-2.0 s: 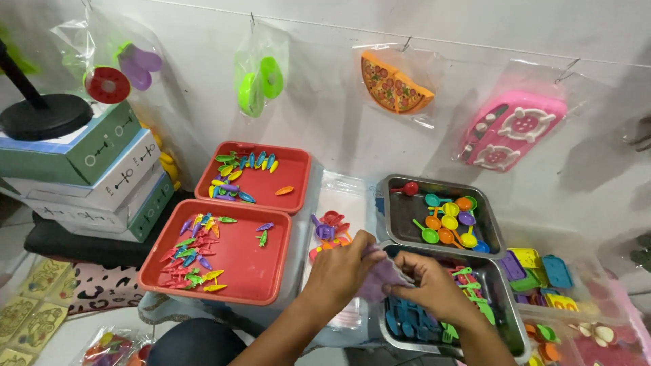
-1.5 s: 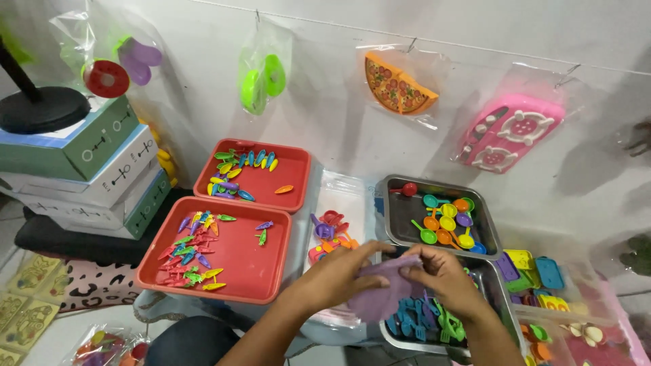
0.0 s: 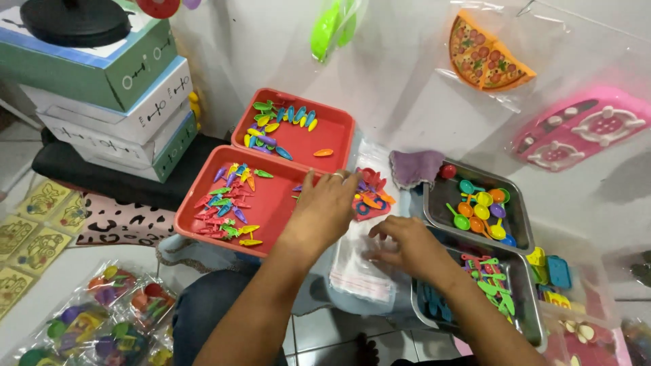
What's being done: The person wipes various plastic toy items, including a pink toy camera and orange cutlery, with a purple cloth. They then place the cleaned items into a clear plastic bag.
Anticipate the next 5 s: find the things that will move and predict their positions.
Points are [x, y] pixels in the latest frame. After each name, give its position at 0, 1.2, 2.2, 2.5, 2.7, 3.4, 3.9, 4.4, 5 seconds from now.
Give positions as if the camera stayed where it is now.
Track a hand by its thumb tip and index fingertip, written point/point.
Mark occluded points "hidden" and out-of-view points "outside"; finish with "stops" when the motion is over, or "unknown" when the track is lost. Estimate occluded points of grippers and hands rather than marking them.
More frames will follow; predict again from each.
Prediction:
clear plastic bag: [364, 249] [387, 230] [398, 227] [402, 203] [401, 211] [417, 223] [355, 179] [341, 181] [394, 244]
pink toy stove with blue burners: [370, 206] [370, 206] [370, 206] [370, 206] [370, 206] [370, 206] [370, 206] [396, 218] [488, 236]
left hand: [349, 217]/[356, 180] [377, 228]/[378, 219] [385, 208]/[393, 167] [382, 188]/[373, 165] [393, 189]/[399, 187] [408, 229]/[409, 217] [348, 169]/[351, 164] [343, 166]/[349, 163] [421, 225]/[423, 218]
right hand: [374, 256]/[372, 239] [373, 217]/[371, 207] [405, 276]/[405, 268] [409, 242]/[412, 238] [406, 253]/[416, 221] [436, 236]/[447, 213] [363, 203]/[398, 176] [383, 229]/[414, 185] [434, 269]/[466, 197]

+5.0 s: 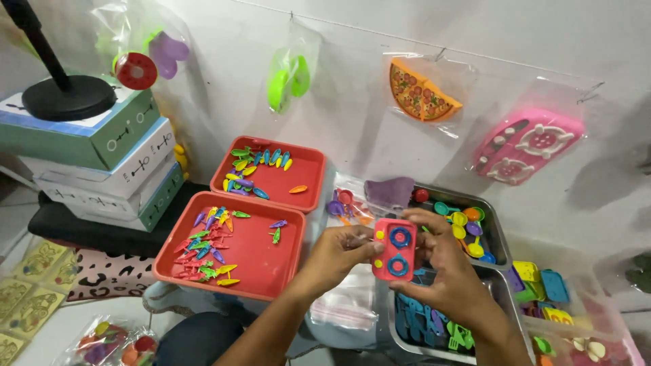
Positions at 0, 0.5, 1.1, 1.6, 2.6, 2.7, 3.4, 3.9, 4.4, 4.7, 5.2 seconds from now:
clear plastic bag: [356, 269] [399, 273] [423, 293] [366, 208] [371, 244] [375, 255] [373, 281] stops
pink toy stove with blue burners: [394, 249] [461, 245] [507, 216] [459, 251] [430, 242] [434, 235] [417, 243] [419, 247] [419, 247] [420, 248] [414, 255]
left hand: [378, 248]/[382, 242] [381, 261]/[389, 259] [394, 291]/[403, 301] [349, 222]/[353, 220] [362, 247]/[367, 245] [369, 254]/[373, 250] [382, 269]/[385, 263] [382, 260]/[386, 256] stops
right hand: [392, 289]/[412, 217] [467, 249]/[460, 230] [509, 220]/[493, 209] [454, 248]/[442, 243] [435, 254]/[430, 245] [436, 244]/[437, 230] [410, 248]/[412, 234] [415, 247]/[418, 231] [417, 241]/[419, 227] [416, 242]/[419, 228] [412, 248]/[414, 236]

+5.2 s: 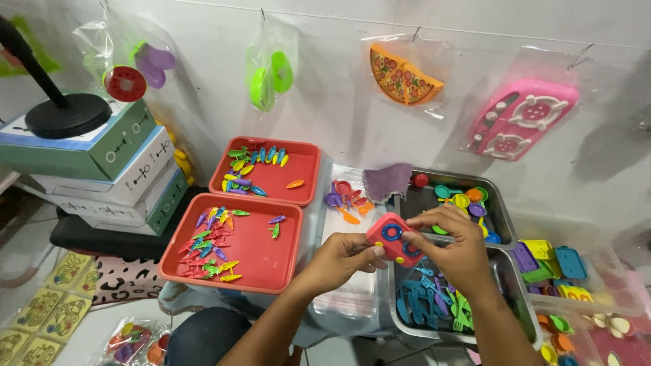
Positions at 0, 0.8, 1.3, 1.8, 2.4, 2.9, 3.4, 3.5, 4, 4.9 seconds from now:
clear plastic bag: [368, 272] [383, 238] [387, 226] [385, 240] [374, 246] [371, 234] [397, 219] [402, 219] [392, 214] [383, 218]
pink toy stove with blue burners: [397, 241] [388, 253] [382, 245] [383, 246] [368, 262] [361, 260] [380, 258] [379, 260] [377, 255] [374, 245]
left hand: [379, 249]/[384, 249] [379, 247]/[385, 249] [373, 241]/[383, 233] [373, 236]/[379, 223] [366, 231]/[374, 233] [359, 224]/[372, 220] [377, 255]/[387, 242] [378, 254]/[387, 241] [371, 242]/[384, 235] [370, 237]/[378, 230]
right hand: [405, 235]/[407, 223] [387, 267]/[390, 240] [401, 249]/[425, 189] [398, 242]/[397, 235] [389, 253]/[387, 237] [387, 257]/[384, 251] [403, 241]/[402, 240] [399, 249]/[400, 242] [397, 248]/[396, 238] [387, 254]/[385, 230]

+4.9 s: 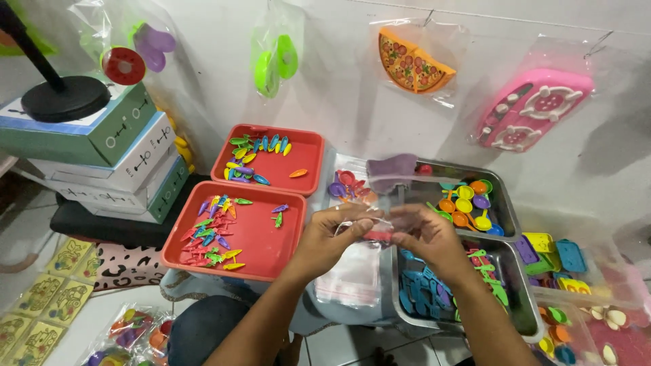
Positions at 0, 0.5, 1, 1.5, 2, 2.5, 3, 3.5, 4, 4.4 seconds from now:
clear plastic bag: [387, 208] [377, 210] [347, 249] [336, 247] [324, 238] [325, 240] [337, 240] [349, 251] [349, 253] [344, 255]
pink toy stove with blue burners: [376, 236] [365, 258] [347, 299] [337, 292] [329, 288] [328, 288] [334, 287] [343, 284] [345, 284] [342, 289]
orange toy cutlery set: [361, 200] [361, 200] [361, 200] [361, 200] [347, 199] [352, 202] [337, 199] [369, 213] [406, 209] [411, 229]
left hand: [373, 228]/[381, 220] [367, 222]/[376, 213] [332, 195]/[339, 181] [321, 187]/[329, 184] [314, 188]/[322, 184] [311, 189]/[321, 190] [331, 194]/[347, 193] [363, 219]/[364, 210] [362, 216]/[367, 205] [357, 211]/[363, 201]
right hand: [390, 245]/[388, 221] [376, 269]/[373, 230] [372, 283]/[356, 264] [374, 215]/[375, 203] [366, 205]/[362, 194] [378, 207]/[375, 194] [373, 213]/[374, 201] [387, 217]/[398, 193] [421, 202]/[422, 191] [439, 218]/[444, 208]

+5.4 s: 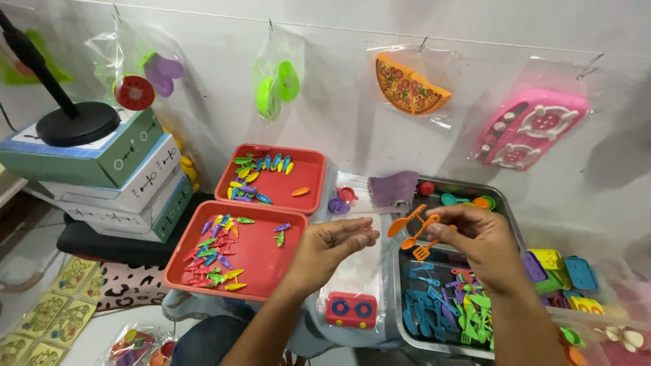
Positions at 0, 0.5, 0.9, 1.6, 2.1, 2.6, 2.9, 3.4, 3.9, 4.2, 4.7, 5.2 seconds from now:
clear plastic bag: [354, 274] [357, 288] [356, 289] [360, 289] [363, 284] [383, 242] [388, 227] [386, 236] [387, 224] [389, 226] [387, 235] [393, 230]
pink toy stove with blue burners: [352, 310] [348, 321] [352, 321] [354, 320] [358, 318] [370, 281] [369, 284] [366, 282] [365, 278] [369, 280] [366, 285] [375, 278]
orange toy cutlery set: [414, 232] [411, 223] [400, 232] [390, 251] [391, 246] [392, 239] [398, 232] [384, 236] [381, 240] [379, 249] [373, 253] [377, 249]
left hand: [367, 242]/[372, 219] [382, 266]/[387, 238] [380, 264]/[385, 237] [384, 262]/[389, 243] [384, 259]/[383, 224] [384, 266]/[387, 256] [381, 270]/[387, 256] [378, 266]/[381, 258] [374, 257]/[380, 252] [382, 261]/[382, 258] [381, 269]/[375, 264] [382, 272]/[376, 260]
right hand: [431, 228]/[431, 213] [427, 227]/[437, 218] [419, 235]/[423, 216] [405, 247]/[401, 231] [395, 250]/[397, 236] [403, 245]/[400, 215] [409, 232]/[406, 223] [411, 228]/[405, 214] [410, 228]/[405, 217] [404, 236]/[401, 226] [398, 241]/[394, 228] [398, 238]/[395, 225]

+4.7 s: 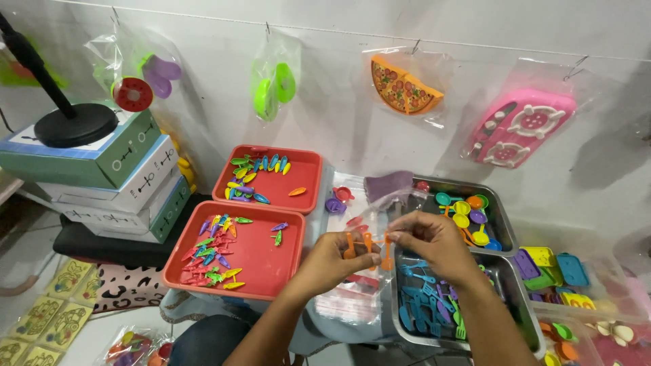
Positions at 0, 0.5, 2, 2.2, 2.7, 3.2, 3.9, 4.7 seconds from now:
clear plastic bag: [381, 232] [387, 227] [390, 235] [393, 235] [393, 237] [411, 227] [419, 221] [425, 200]
pink toy stove with blue burners: [362, 281] [371, 273] [364, 283] [364, 283] [375, 275] [378, 277] [385, 287] [387, 271]
orange toy cutlery set: [368, 249] [372, 245] [372, 254] [374, 255] [379, 251] [398, 246] [400, 252] [399, 244]
left hand: [376, 264]/[370, 259] [377, 267]/[371, 256] [379, 261]/[378, 258] [380, 262]/[378, 260] [384, 262]/[384, 252] [381, 291]/[390, 271] [385, 290]/[388, 281] [382, 292]/[392, 276]
right hand: [393, 237]/[389, 225] [393, 235]/[390, 222] [399, 251]/[398, 245] [404, 251]/[402, 245] [398, 258]/[391, 241] [410, 235]/[407, 230] [419, 224]/[413, 215] [415, 223]/[405, 218]

